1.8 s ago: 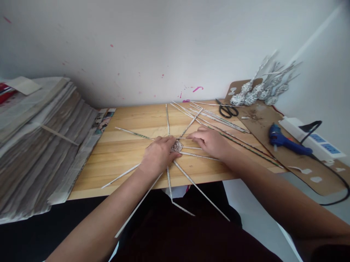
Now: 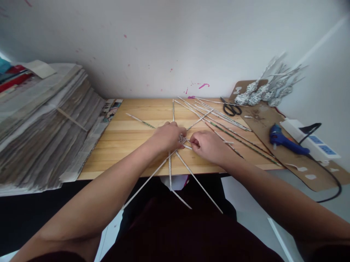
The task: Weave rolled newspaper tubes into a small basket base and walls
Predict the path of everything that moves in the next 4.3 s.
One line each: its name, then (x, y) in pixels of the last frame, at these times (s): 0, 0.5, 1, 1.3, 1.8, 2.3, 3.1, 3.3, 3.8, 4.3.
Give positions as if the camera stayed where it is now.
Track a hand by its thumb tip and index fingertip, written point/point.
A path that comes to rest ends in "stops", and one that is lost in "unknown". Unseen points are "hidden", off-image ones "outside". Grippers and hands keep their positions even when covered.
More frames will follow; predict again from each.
woven newspaper basket base with spokes: (180, 139) (175, 130) (148, 115) (157, 130) (163, 135) (161, 132) (165, 135) (164, 134) (160, 126) (163, 128)
left hand: (183, 146)/(184, 137) (179, 138)/(180, 127) (139, 99)/(153, 104) (142, 116)/(162, 112) (153, 121)/(167, 119) (152, 120)/(162, 112) (160, 124)/(164, 118) (159, 126)/(162, 117) (157, 124)/(155, 117) (161, 129)/(158, 117)
right hand: (195, 143)/(192, 145) (189, 137)/(185, 135) (248, 102)/(243, 93) (210, 108)/(195, 117) (162, 131)/(169, 131) (155, 126)/(165, 129) (159, 128)/(165, 129) (160, 125)/(165, 125) (159, 128)/(164, 134) (160, 136)/(162, 133)

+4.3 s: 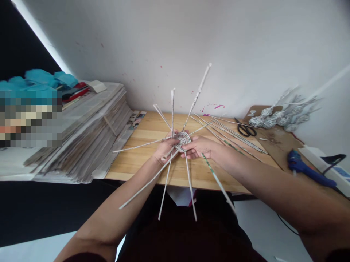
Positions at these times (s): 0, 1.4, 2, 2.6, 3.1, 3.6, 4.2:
woven newspaper basket base with spokes: (183, 141) (182, 142) (185, 148) (177, 137) (184, 137) (186, 136) (189, 135)
left hand: (181, 142)/(179, 131) (179, 142)/(181, 131) (184, 147)/(186, 130) (175, 136)/(175, 127) (174, 129)/(176, 125) (172, 129)/(168, 129) (180, 132)/(175, 133)
right hand: (178, 148)/(180, 145) (192, 134)/(192, 141) (180, 138)/(183, 143) (196, 143)/(196, 132) (181, 147)/(184, 139) (184, 145)/(188, 138) (186, 144)/(190, 134)

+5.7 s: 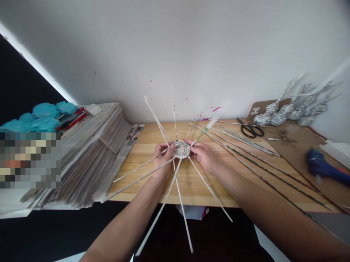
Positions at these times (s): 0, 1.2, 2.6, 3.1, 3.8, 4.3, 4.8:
woven newspaper basket base with spokes: (182, 150) (192, 151) (198, 142) (193, 137) (194, 142) stops
left hand: (176, 145)/(171, 145) (171, 144)/(177, 145) (192, 139)/(187, 141) (187, 134)/(181, 138) (191, 139)/(189, 142) (191, 140)/(189, 143) (194, 142)/(190, 144)
right hand: (188, 146)/(184, 141) (190, 142)/(190, 142) (212, 126)/(199, 139) (200, 138)/(205, 125) (195, 138)/(200, 138) (196, 138)/(198, 139) (194, 139)/(197, 141)

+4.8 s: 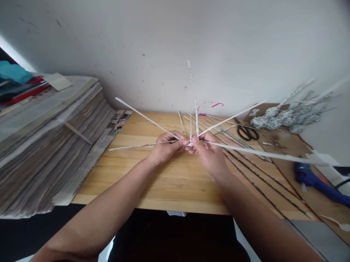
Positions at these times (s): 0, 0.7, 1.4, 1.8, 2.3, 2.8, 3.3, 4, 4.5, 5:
woven newspaper basket base with spokes: (191, 143) (190, 146) (189, 145) (187, 144) (187, 143) (189, 144) (189, 141) (188, 139) (188, 137) (185, 133)
left hand: (191, 142)/(185, 142) (190, 145)/(186, 145) (189, 145)/(184, 143) (187, 142)/(181, 141) (190, 139)/(182, 144) (191, 142)/(185, 144) (185, 137)/(180, 139) (188, 142)/(185, 138) (184, 137)/(180, 137) (181, 133)/(177, 133)
right hand: (191, 138)/(193, 140) (189, 141)/(189, 140) (194, 135)/(192, 137) (192, 140)/(191, 140) (191, 138)/(189, 141) (194, 138)/(195, 128) (202, 130)/(202, 130) (195, 137)/(197, 137) (199, 132)/(202, 136) (202, 132)/(203, 129)

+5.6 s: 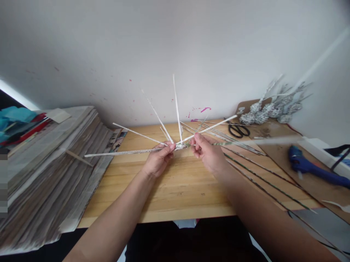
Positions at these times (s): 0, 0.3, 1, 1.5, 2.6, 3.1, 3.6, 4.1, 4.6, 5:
left hand: (176, 145)/(172, 146) (175, 144)/(172, 145) (173, 142)/(170, 145) (170, 140)/(168, 142) (180, 148)/(178, 147) (179, 146)/(176, 147) (179, 145)/(175, 147) (180, 147)/(177, 148) (176, 145)/(178, 138) (171, 139)/(173, 139)
right hand: (194, 135)/(195, 145) (198, 133)/(191, 132) (188, 142)/(184, 139) (185, 146)/(181, 143) (183, 151)/(178, 146) (180, 151)/(183, 135) (186, 142)/(188, 133) (181, 145)/(180, 145) (189, 138)/(190, 142) (190, 136)/(191, 140)

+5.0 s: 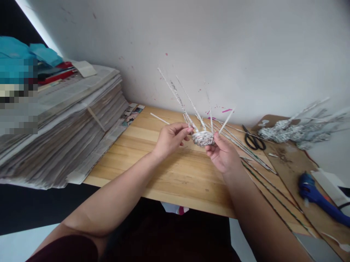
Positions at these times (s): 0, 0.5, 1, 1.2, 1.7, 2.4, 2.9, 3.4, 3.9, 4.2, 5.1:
woven newspaper basket base with spokes: (203, 138) (202, 140) (200, 140) (199, 140) (198, 140) (202, 141) (200, 141) (199, 142) (198, 143) stops
left hand: (194, 129)/(193, 130) (196, 134)/(195, 131) (194, 130)/(194, 131) (192, 127)/(192, 131) (194, 128)/(193, 129) (197, 137)/(200, 133) (195, 137)/(199, 134) (194, 137)/(199, 137) (193, 139)/(195, 137) (196, 143)/(196, 139) (199, 139)/(194, 143)
right hand: (214, 131)/(211, 137) (211, 133)/(208, 138) (208, 135)/(206, 140) (208, 135)/(206, 140) (207, 135)/(204, 140) (207, 135)/(205, 140) (207, 135)/(205, 141) (206, 135)/(204, 141) (204, 137)/(201, 141) (204, 137)/(200, 140) (201, 139)/(199, 143)

